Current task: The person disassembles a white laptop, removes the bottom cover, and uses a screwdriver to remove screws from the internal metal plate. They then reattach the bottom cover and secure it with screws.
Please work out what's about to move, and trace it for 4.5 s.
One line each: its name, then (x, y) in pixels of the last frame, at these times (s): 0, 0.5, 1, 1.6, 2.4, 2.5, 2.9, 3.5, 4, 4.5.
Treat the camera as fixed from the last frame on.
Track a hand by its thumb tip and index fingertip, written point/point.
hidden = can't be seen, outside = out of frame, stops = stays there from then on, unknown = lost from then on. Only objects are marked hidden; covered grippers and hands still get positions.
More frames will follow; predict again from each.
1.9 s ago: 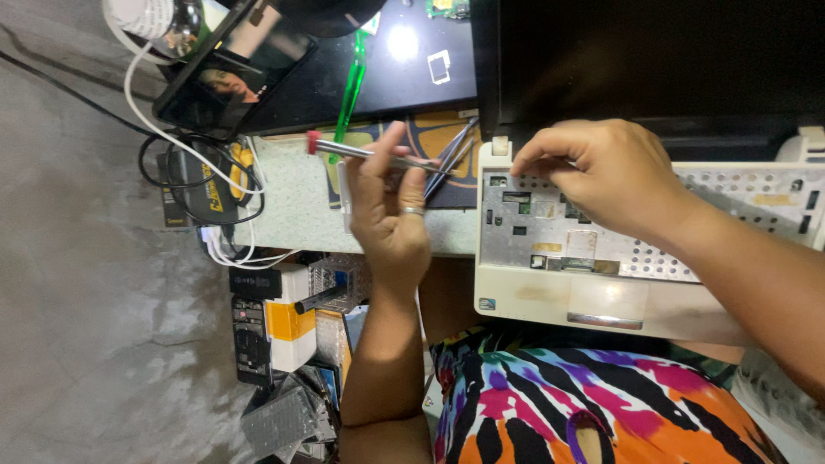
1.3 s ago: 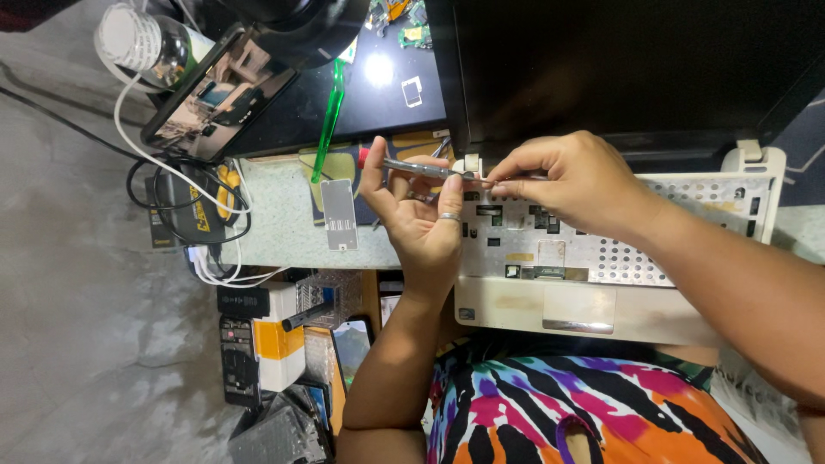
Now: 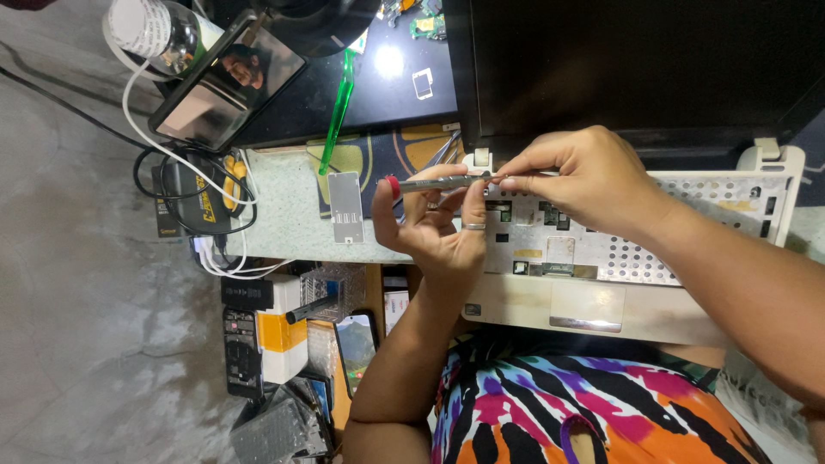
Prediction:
silver screwdriver with red cap: (436, 183) (425, 183) (439, 184) (458, 188) (461, 192) (452, 194) (451, 192) (450, 191) (449, 189) (464, 186)
left hand: (482, 191)/(388, 179) (460, 193)/(371, 180) (471, 195)/(411, 172) (485, 195)/(456, 179) (492, 223)/(463, 198) (497, 217)/(464, 197) (493, 196)/(482, 180) (487, 205)/(478, 189) (494, 197)/(477, 182) (470, 201)/(456, 180)

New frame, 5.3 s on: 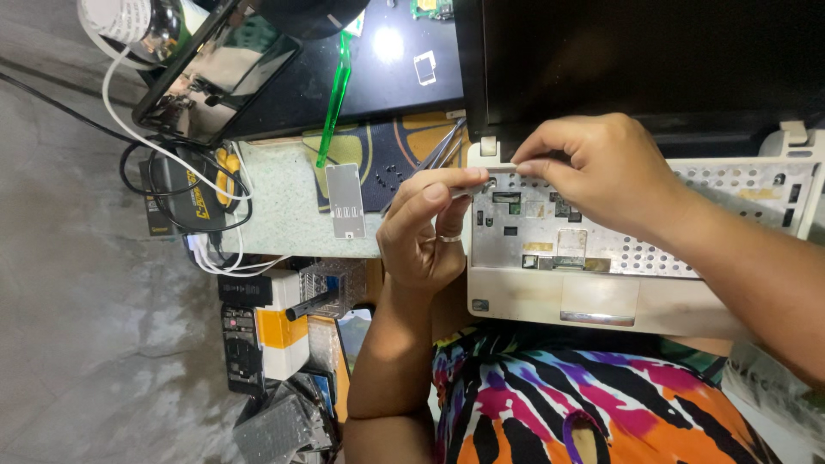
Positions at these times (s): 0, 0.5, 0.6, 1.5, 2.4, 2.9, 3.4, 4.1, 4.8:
silver screwdriver with red cap: (459, 192) (403, 184) (392, 188) (311, 218) (306, 222) (331, 231) (438, 199) (426, 197) (457, 192)
white ASUS laptop: (663, 155) (668, 153) (664, 151) (639, 142) (639, 142) (639, 142) (639, 142) (639, 142) (636, 160)
left hand: (466, 192)/(440, 183) (419, 197)/(349, 176) (413, 199)/(336, 183) (328, 220)/(263, 221) (322, 223)/(259, 227) (356, 232)/(265, 258) (459, 205)/(374, 217) (461, 201)/(383, 190) (478, 195)/(434, 187)
right hand: (525, 167)/(522, 158) (521, 170)/(515, 145) (508, 179)/(509, 150) (435, 142)/(428, 138) (418, 162)/(423, 149) (441, 147)/(439, 164) (521, 139)/(511, 153) (519, 211)/(513, 177) (515, 239)/(505, 184)

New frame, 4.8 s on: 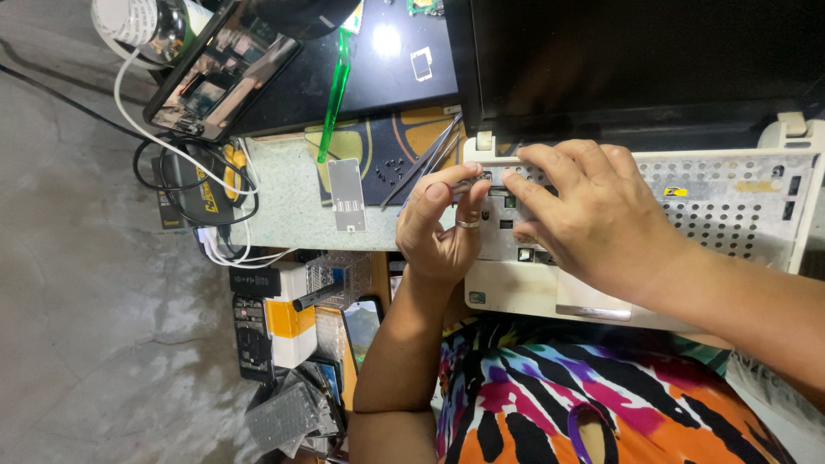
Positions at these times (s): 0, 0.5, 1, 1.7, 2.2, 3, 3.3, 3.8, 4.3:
left hand: (482, 188)/(437, 180) (488, 188)/(452, 186) (493, 189)/(440, 175) (496, 188)/(483, 173) (501, 197)/(475, 178) (504, 187)/(481, 172) (493, 182)/(475, 169) (491, 183)/(475, 169) (473, 187)/(430, 168)

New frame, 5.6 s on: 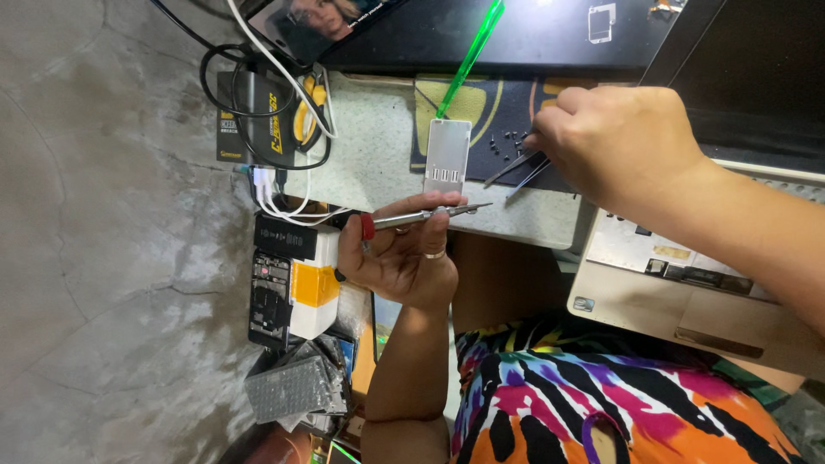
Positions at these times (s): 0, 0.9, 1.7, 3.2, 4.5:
silver screwdriver with red cap: (412, 218) (413, 214) (411, 214) (414, 214) (499, 211)
left hand: (439, 216)/(358, 218) (436, 213)/(358, 212) (435, 212)/(355, 213) (436, 212)/(357, 211) (532, 221)/(429, 203)
right hand: (535, 144)/(560, 139) (527, 118)/(529, 120) (515, 142)/(531, 141) (532, 112)/(535, 107) (662, 202)/(680, 186)

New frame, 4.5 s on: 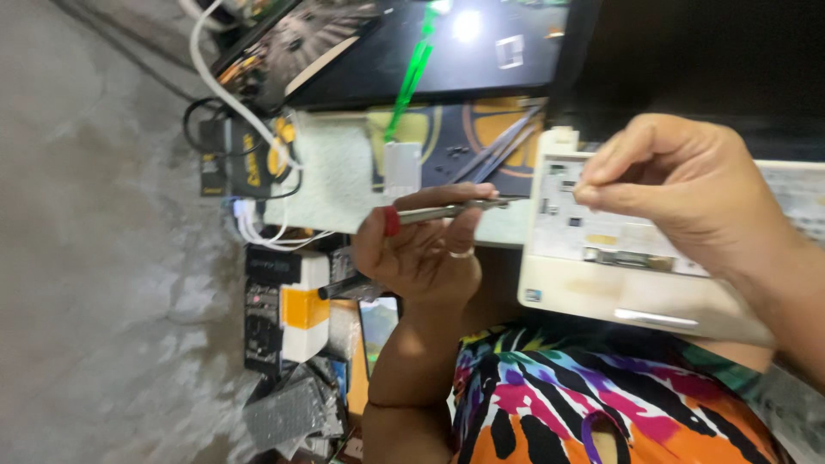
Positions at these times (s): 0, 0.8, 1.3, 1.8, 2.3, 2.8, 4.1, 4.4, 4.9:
silver screwdriver with red cap: (438, 213) (612, 202) (596, 181) (525, 179) (547, 178) (560, 180) hidden hidden (583, 159)
white ASUS laptop: (703, 157) (703, 157) (703, 157) (699, 175) (698, 172) (701, 173) (711, 165) (713, 161) (712, 154)
left hand: (472, 220)/(374, 210) (642, 223)/(573, 181) (616, 207)/(548, 149) (541, 189)/(503, 158) (560, 184)/(542, 166) (568, 184)/(558, 167) (575, 178)/(587, 162) (570, 180)/(579, 157) (573, 174)/(568, 149)
right hand: (591, 194)/(602, 179) (663, 208)/(685, 164) (662, 203)/(678, 168) (571, 260)/(593, 181) (566, 264)/(590, 181) (568, 264)/(592, 181) (568, 261)/(588, 180) (571, 262)/(591, 176) (574, 263)/(601, 176)

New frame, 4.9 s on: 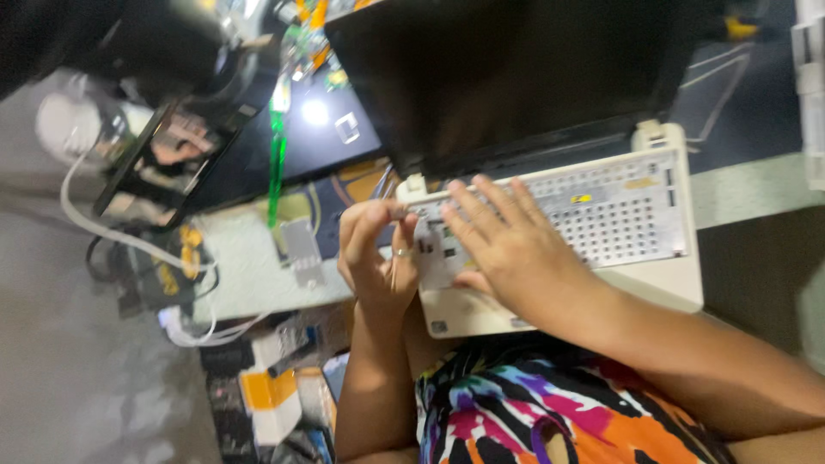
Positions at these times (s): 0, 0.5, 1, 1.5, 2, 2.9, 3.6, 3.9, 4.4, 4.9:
silver screwdriver with red cap: (405, 209) (379, 231) (380, 242) (319, 114) (347, 263) (362, 296) (335, 214) (316, 194) (396, 220) (509, 307)
white ASUS laptop: (535, 161) (537, 169) (536, 167) (536, 160) (580, 209) (578, 219) (554, 172) (546, 178) (536, 185) (504, 192)
left hand: (412, 219)/(376, 211) (399, 240)/(338, 226) (389, 245)/(315, 223) (367, 103)/(327, 62) (410, 246)/(393, 228) (408, 266)/(410, 247) (392, 186)/(378, 173) (369, 163)/(351, 169) (402, 188)/(389, 181) (524, 289)/(516, 265)
right hand: (456, 287)/(448, 208) (456, 284)/(448, 210) (505, 253)/(509, 241) outside (817, 246)/(805, 251) (783, 221)/(775, 218) (586, 279)/(578, 253) (518, 287)/(514, 257) (540, 259)/(534, 255) (532, 258)/(534, 264)

